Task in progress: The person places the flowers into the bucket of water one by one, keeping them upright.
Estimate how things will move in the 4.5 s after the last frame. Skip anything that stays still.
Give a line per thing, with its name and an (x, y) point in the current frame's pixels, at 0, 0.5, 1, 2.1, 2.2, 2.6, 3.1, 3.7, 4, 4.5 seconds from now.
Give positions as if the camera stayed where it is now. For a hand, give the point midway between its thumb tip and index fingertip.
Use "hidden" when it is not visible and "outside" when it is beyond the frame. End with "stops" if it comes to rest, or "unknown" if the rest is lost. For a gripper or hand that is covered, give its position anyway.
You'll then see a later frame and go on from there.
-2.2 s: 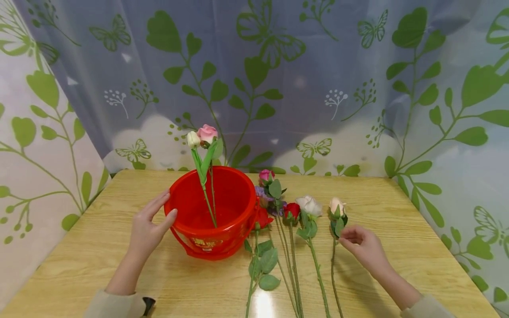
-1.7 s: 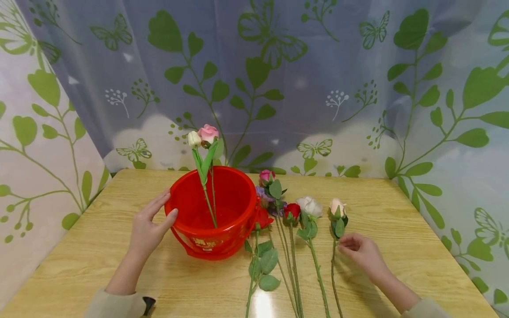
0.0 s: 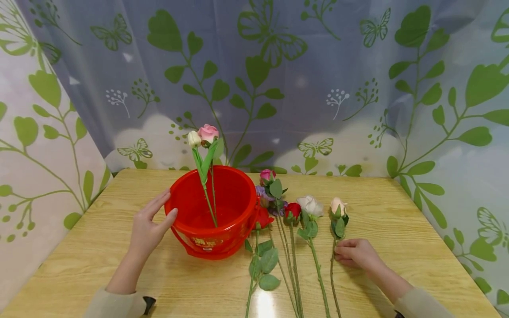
peach rose: (335, 240) (334, 240) (334, 241) (342, 238) (343, 236) (344, 232) (340, 224) (327, 214) (318, 209) (303, 203)
right hand: (332, 244) (328, 246) (328, 247) (338, 239) (339, 238) (340, 235) (335, 226) (322, 219) (314, 216) (301, 212)

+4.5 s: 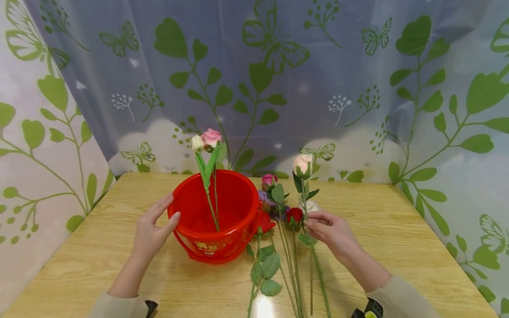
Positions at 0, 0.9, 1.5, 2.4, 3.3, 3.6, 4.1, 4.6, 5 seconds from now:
peach rose: (305, 208) (290, 186) (301, 157) (285, 152) (252, 177) (244, 180) (239, 182) (234, 181) (235, 179)
right hand: (303, 216) (289, 192) (297, 162) (283, 155) (250, 183) (243, 189) (240, 192) (236, 194) (238, 198)

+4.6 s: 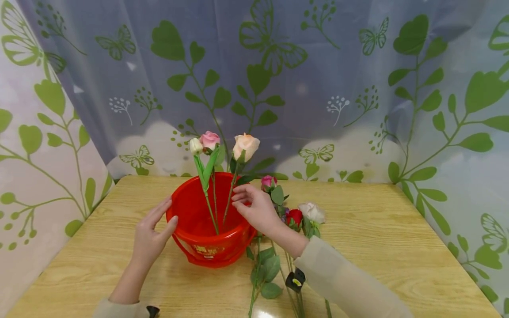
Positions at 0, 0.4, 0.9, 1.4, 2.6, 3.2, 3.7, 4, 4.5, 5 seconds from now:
right hand: (235, 196) (236, 201) (259, 208) (281, 220) (306, 243) (313, 251) stops

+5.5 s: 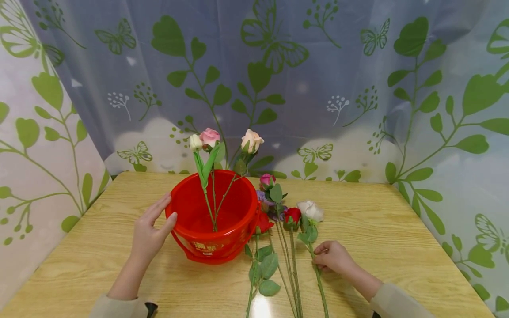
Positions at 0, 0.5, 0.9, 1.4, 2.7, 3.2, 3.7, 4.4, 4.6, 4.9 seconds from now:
white rose: (311, 247) (314, 246) (316, 244) (320, 241) (322, 223) (319, 210) (310, 198) (314, 165) (315, 158) (311, 150)
right hand: (311, 253) (312, 253) (312, 250) (315, 247) (316, 227) (311, 216) (303, 201) (308, 164) (309, 153) (306, 146)

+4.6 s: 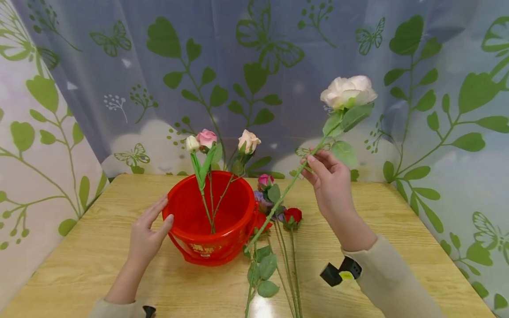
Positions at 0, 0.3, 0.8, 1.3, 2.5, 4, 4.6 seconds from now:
white rose: (310, 158) (307, 150) (291, 156) (282, 159) (255, 187) (255, 190) (251, 187)
right hand: (305, 153) (303, 146) (288, 154) (278, 160) (251, 187) (256, 191) (261, 202)

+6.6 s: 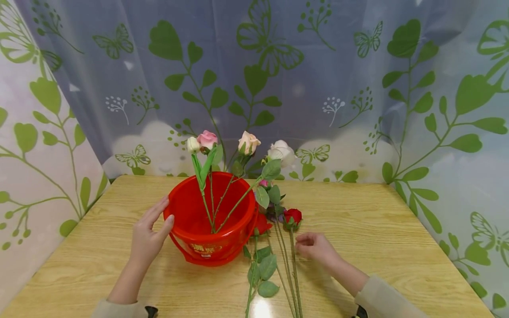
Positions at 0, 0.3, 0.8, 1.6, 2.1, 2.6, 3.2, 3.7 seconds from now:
dark red rose: (293, 249) (293, 249) (293, 249) (293, 248) (300, 241) (307, 232) (317, 222) (318, 217)
right hand: (294, 239) (294, 245) (292, 247) (292, 246) (298, 239) (304, 231) (313, 221) (312, 216)

